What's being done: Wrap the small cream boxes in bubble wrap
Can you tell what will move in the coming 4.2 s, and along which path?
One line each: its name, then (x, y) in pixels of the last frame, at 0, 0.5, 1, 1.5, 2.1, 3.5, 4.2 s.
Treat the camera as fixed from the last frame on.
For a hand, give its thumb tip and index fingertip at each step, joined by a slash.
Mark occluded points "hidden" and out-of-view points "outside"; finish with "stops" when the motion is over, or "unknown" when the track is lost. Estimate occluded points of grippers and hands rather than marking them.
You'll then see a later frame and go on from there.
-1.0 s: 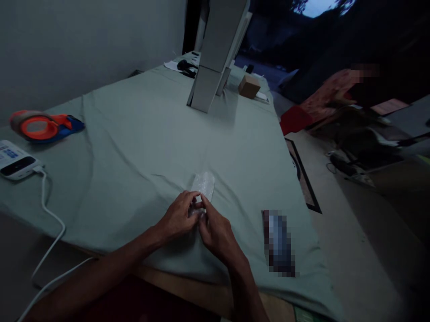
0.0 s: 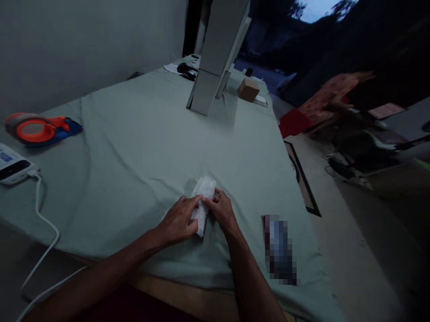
clear bubble wrap sheet: (203, 202) (200, 214) (199, 215) (199, 209) (199, 214) stops
left hand: (193, 221)/(204, 196) (192, 218)/(195, 203) (191, 219)/(197, 209) (197, 217)/(196, 190) (199, 212)/(199, 189) (194, 208)/(196, 192) (191, 210)/(190, 190)

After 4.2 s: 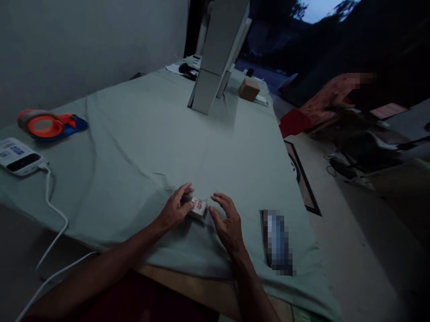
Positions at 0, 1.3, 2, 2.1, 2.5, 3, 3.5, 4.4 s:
clear bubble wrap sheet: (198, 207) (206, 204) (197, 193) (195, 193) (197, 198) (199, 209) (201, 203) (191, 205)
small cream box with red logo: (198, 208) (203, 215) (195, 208) stops
left hand: (191, 203)/(191, 184) (192, 207)/(188, 182) (192, 217)/(191, 191) (191, 216)/(189, 190) (187, 209)/(191, 189) (179, 186)/(181, 190) (182, 188)/(188, 182) (181, 209)/(177, 210)
right hand: (211, 207)/(210, 198) (217, 173)/(216, 171) (203, 210)/(205, 202) (198, 211)/(201, 202) (205, 210)/(211, 199) (221, 195)/(218, 189) (221, 194)/(219, 187) (198, 249)/(190, 237)

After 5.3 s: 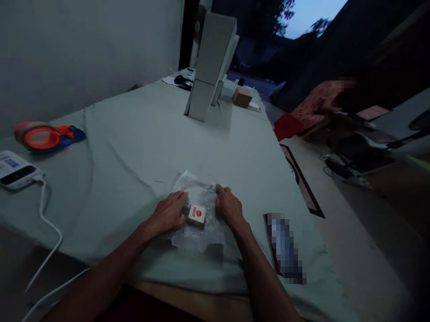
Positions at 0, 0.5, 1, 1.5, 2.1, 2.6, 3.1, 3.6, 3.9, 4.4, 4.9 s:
clear bubble wrap sheet: (199, 212) (196, 216) (193, 216) (194, 215) (189, 212) (190, 211) (190, 211) (190, 211) (191, 213) (197, 199) (196, 195)
small cream box with red logo: (197, 216) (197, 216) (213, 209) (236, 219) (239, 219) (236, 219) (202, 210) (194, 214) stops
left hand: (179, 214)/(190, 195) (191, 246)/(192, 205) (194, 247)/(190, 205) (194, 249)/(192, 211) (200, 250)/(203, 225) (207, 265)/(211, 238) (192, 248)/(194, 239) (175, 252)/(185, 238) (168, 245)/(178, 240) (187, 210)/(190, 210) (189, 212)/(189, 212)
right hand: (218, 197)/(216, 187) (218, 221)/(213, 208) (215, 217)/(219, 205) (229, 222)/(232, 208) (212, 235)/(208, 224) (234, 221)/(237, 208) (202, 217)/(202, 201) (196, 222)/(194, 201) (197, 222)/(195, 203) (201, 231)/(204, 206) (203, 213)/(200, 214)

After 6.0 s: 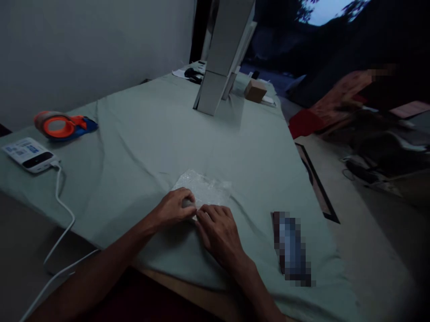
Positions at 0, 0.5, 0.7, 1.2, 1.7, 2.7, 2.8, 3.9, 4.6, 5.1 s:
clear bubble wrap sheet: (204, 194) (197, 194) (193, 194) (197, 194) (204, 196) (205, 199) (205, 198) (204, 200) (200, 216) (199, 210)
left hand: (191, 207)/(193, 203) (179, 201)/(183, 191) (176, 200)/(173, 188) (180, 202)/(178, 204) (184, 221)/(198, 222) (195, 220)/(204, 217) (196, 220)/(204, 216) (196, 216)/(206, 202) (193, 216)/(196, 193) (192, 213)/(198, 200)
right hand: (200, 220)/(197, 218) (196, 216)/(192, 212) (198, 215)/(191, 211) (198, 214)/(191, 211) (209, 227)/(203, 210) (211, 210)/(217, 195) (208, 209)/(214, 195) (210, 197)/(215, 191) (212, 218)/(204, 213) (205, 215)/(202, 211)

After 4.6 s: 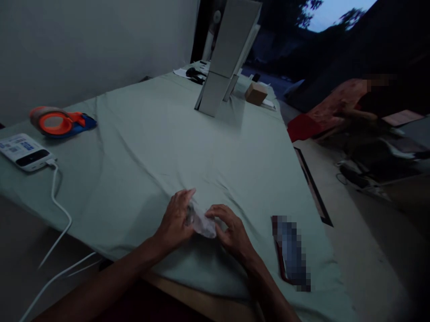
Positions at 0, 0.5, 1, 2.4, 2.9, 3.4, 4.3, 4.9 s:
clear bubble wrap sheet: (201, 220) (200, 214) (199, 213) (196, 215) (195, 213) (196, 216) (201, 218) (198, 215)
left hand: (195, 220)/(198, 196) (193, 217)/(199, 204) (197, 218)/(197, 190) (197, 212)/(198, 191) (196, 209)/(199, 194) (191, 211)/(198, 197) (193, 220)/(201, 213) (194, 220)/(201, 215)
right hand: (213, 223)/(206, 217) (207, 219)/(203, 215) (207, 210)/(204, 212) (204, 213)/(202, 208) (202, 217)/(198, 213) (200, 223)/(198, 213) (204, 225)/(200, 218) (204, 226)/(200, 219)

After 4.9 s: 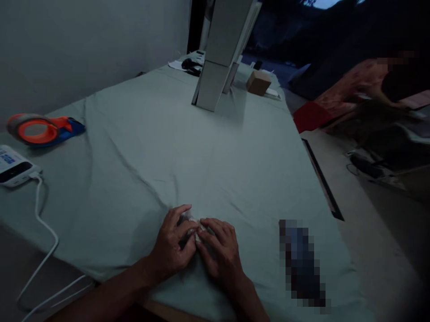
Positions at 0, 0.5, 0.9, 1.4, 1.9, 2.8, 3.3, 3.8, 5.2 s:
clear bubble wrap sheet: (195, 227) (195, 229) (198, 226) (198, 226) (199, 224) (211, 226) (209, 230) (213, 216) (219, 216)
small cream box with red logo: (197, 233) (195, 233) (197, 233) (198, 231) (198, 231) (206, 241) (206, 241) (206, 241) (206, 223)
left hand: (190, 234)/(198, 227) (188, 233)/(196, 227) (189, 234)/(196, 221) (191, 234)/(196, 215) (187, 242)/(197, 214) (208, 215)/(213, 203) (212, 199)/(207, 206) (206, 198)/(194, 181) (195, 233)/(202, 212)
right hand: (202, 240)/(197, 233) (203, 239)/(198, 232) (217, 239)/(218, 233) (222, 225)/(220, 217) (203, 213)/(201, 203) (236, 203)/(233, 199) (210, 213)/(214, 204) (233, 201)/(231, 209) (222, 234)/(214, 244)

